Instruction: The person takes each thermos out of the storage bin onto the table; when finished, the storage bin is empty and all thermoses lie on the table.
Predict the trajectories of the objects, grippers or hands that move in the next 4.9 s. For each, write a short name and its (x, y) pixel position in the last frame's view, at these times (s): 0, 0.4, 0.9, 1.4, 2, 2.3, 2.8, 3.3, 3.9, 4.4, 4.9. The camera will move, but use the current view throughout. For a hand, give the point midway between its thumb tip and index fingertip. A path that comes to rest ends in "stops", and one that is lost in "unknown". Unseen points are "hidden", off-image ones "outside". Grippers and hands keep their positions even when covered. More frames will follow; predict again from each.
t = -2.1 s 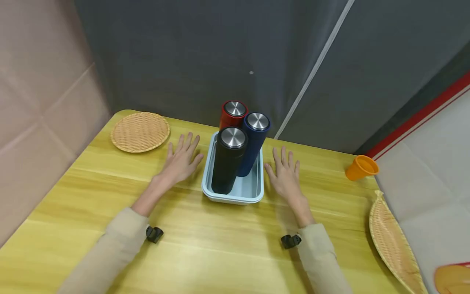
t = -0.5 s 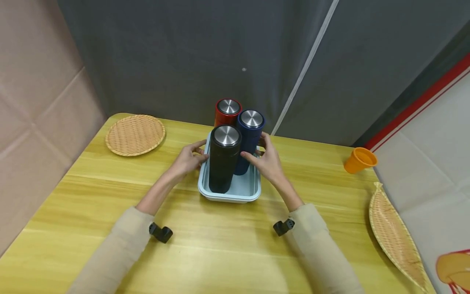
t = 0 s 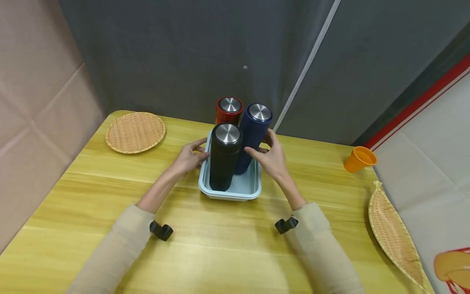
navy blue thermos: (251, 139) (257, 128) (284, 116) (284, 130) (280, 134) stops
right hand: (252, 138) (260, 127) (285, 117) (286, 129) (282, 134) (282, 134) (282, 134) (286, 147) (243, 157) (225, 157) (230, 158)

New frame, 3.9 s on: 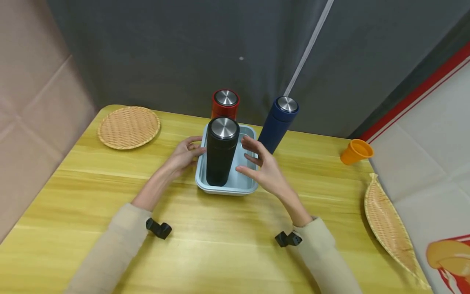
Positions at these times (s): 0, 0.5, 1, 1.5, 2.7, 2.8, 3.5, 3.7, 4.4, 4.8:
black thermos: (221, 152) (221, 152) (227, 151) (260, 128) (300, 135) stops
right hand: (240, 153) (221, 153) (226, 153) (260, 132) (302, 135) (302, 134) (303, 134) (304, 137) (292, 148) (248, 132)

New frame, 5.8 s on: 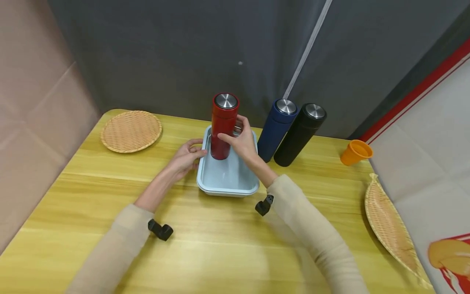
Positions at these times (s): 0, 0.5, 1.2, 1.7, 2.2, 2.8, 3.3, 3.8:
red thermos: (223, 127) (224, 128) (241, 126) (258, 123) (281, 130) (319, 145) (328, 142) (323, 138)
right hand: (225, 123) (227, 125) (245, 124) (263, 121) (287, 129) (326, 144) (335, 139) (329, 136)

